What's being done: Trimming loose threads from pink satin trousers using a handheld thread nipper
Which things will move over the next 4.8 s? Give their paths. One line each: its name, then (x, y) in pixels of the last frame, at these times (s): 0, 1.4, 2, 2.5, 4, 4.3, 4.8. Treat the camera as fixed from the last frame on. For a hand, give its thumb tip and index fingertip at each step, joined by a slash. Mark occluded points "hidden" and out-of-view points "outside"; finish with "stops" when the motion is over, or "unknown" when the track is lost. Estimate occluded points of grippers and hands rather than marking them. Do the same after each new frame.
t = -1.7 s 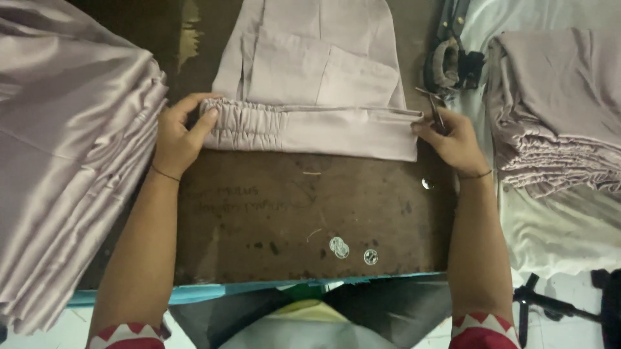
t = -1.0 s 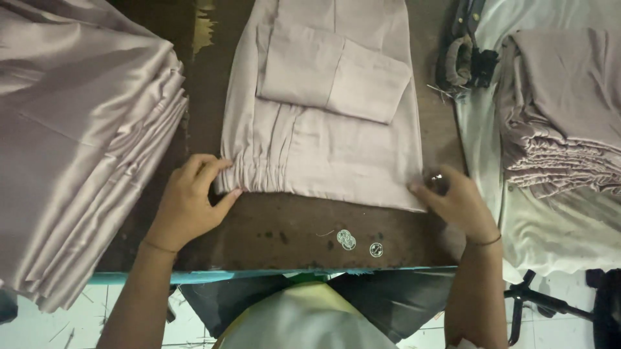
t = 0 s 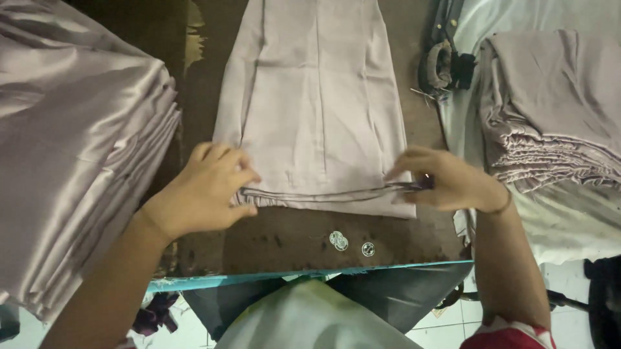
pink satin trousers: (312, 107) (312, 126) (311, 138) (314, 137) (298, 163) (303, 170) (334, 95)
black thread nipper: (419, 183) (351, 89) (363, 198) (410, 127) hidden (352, 254) (243, 246)
left hand: (259, 215)/(248, 186) (360, 158)/(356, 147) (289, 194)/(282, 160) (265, 210)/(263, 185) (245, 192)/(215, 188) (240, 203)/(222, 200) (167, 74)/(175, 70)
right hand: (397, 200)/(383, 180) (341, 74)/(341, 79) (354, 193)/(354, 193) (380, 116)/(405, 132) (365, 241)/(383, 255) (330, 250)/(357, 259) (414, 210)/(442, 103)

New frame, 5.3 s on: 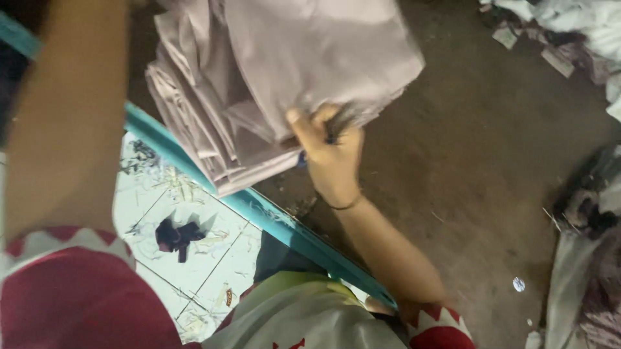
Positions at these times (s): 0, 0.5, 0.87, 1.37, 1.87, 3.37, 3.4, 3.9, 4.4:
pink satin trousers: (315, 53) (287, 68) (292, 63) stops
pink satin trousers: (606, 291) (606, 291) (606, 291) (606, 291) (606, 291) (478, 251) (470, 238) (422, 153) (434, 159)
black thread nipper: (337, 124) hidden hidden hidden outside (499, 315) (509, 320) (540, 253) (518, 249)
left hand: (241, 21)/outside (195, 17)/(188, 3) (325, 161)/(325, 157) (424, 200)/(430, 194) (404, 205)/(409, 183) (499, 223)/(483, 206) (490, 210)/(475, 194) (418, 138)/(420, 110) (431, 138)/(438, 112)
right hand: (299, 118)/(313, 136) (368, 154)/(357, 156) (563, 271)/(548, 256) outside outside (488, 309)/(502, 293) (498, 311)/(512, 296) (522, 240)/(531, 249) (480, 247)/(511, 229)

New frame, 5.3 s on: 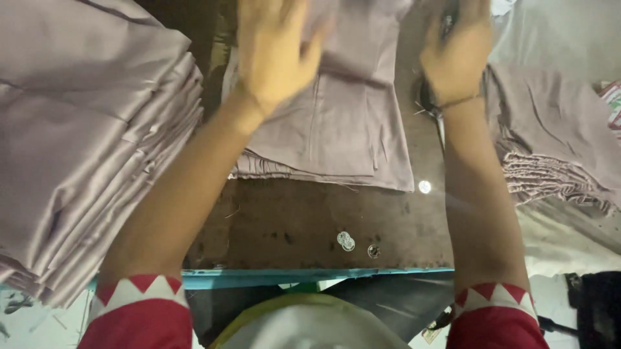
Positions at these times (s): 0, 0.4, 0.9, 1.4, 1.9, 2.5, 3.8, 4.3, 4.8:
pink satin trousers: (320, 87) (314, 99) (313, 108) (313, 99) (314, 104) stops
black thread nipper: (447, 24) (359, 140) (352, 164) (357, 163) (350, 171) (351, 156) (355, 161) stops
right hand: (433, 18)/(442, 14) (357, 144)/(351, 128) (341, 174)/(339, 157) (350, 162)/(345, 155) (346, 168)/(338, 163) (345, 164)/(340, 135) (344, 165)/(345, 155) stops

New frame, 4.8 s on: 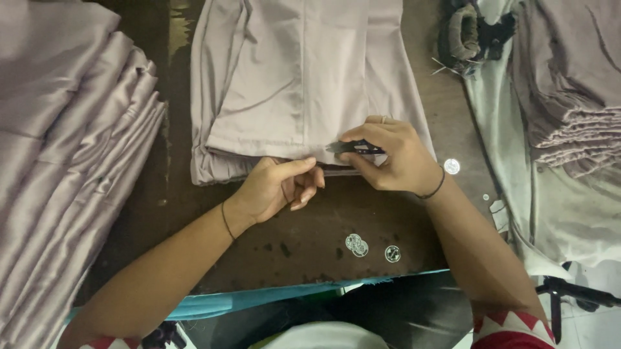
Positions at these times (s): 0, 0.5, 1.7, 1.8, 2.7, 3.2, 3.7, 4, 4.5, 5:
pink satin trousers: (306, 82) (306, 80) (302, 79) (305, 80) (309, 69) (314, 69) (311, 73) (311, 74) (313, 74) (308, 73)
black thread nipper: (355, 147) (358, 145) (351, 148) (351, 148) (357, 148) (382, 131) (363, 142) (358, 146) (362, 147) (361, 154)
left hand: (312, 160)/(322, 179) (313, 160)/(322, 179) (312, 155)/(307, 190) (313, 154)/(307, 191) (317, 155)/(317, 193) (319, 157)/(321, 188) (317, 155)/(322, 188) (315, 156)/(320, 188) stops
right hand: (345, 154)/(344, 142) (339, 159)/(338, 135) (343, 156)/(337, 122) (339, 157)/(337, 130) (339, 153)/(337, 135) (360, 130)/(358, 123) (347, 153)/(342, 116) (347, 153)/(345, 122) (349, 154)/(349, 128) (347, 163)/(349, 140)

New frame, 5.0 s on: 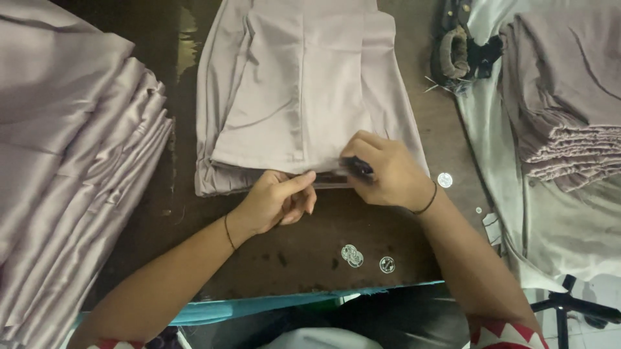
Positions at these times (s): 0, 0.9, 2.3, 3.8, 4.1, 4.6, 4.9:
black thread nipper: (356, 168) (340, 167) (351, 166) (353, 165) (363, 152) (349, 166) (348, 167)
right hand: (343, 176)/(344, 155) (328, 175)/(330, 157) (336, 171)/(339, 160) (333, 171)/(336, 156) (337, 173)/(342, 139) (333, 174)/(331, 155) (333, 171)/(334, 159)

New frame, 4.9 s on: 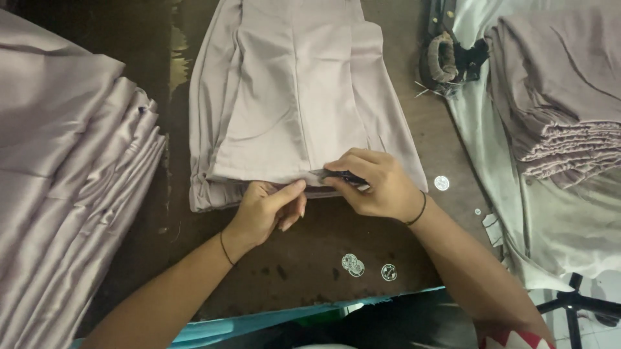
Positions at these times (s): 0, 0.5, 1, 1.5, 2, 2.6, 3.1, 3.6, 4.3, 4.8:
pink satin trousers: (303, 102) (297, 105) (297, 107) (298, 105) (303, 101) (302, 112) (295, 116) (295, 125) (291, 123) (287, 120)
black thread nipper: (342, 176) (344, 174) (341, 176) (349, 174) (363, 159) (356, 143) (350, 144) (339, 173) (334, 176) (353, 163)
left hand: (302, 180)/(303, 210) (303, 180)/(304, 213) (303, 181)/(303, 210) (304, 187)/(305, 214) (311, 167)/(319, 148) (312, 164)/(318, 154) (311, 160)/(315, 156) (307, 152)/(307, 154) (309, 156)/(302, 160) (304, 151)/(304, 157)
right hand: (326, 182)/(327, 169) (327, 181)/(326, 166) (328, 181)/(328, 169) (337, 182)/(332, 164) (342, 164)/(335, 155) (341, 159)/(334, 145) (334, 159)/(330, 145) (325, 180)/(320, 154) (320, 183)/(318, 168) (344, 178)/(341, 155)

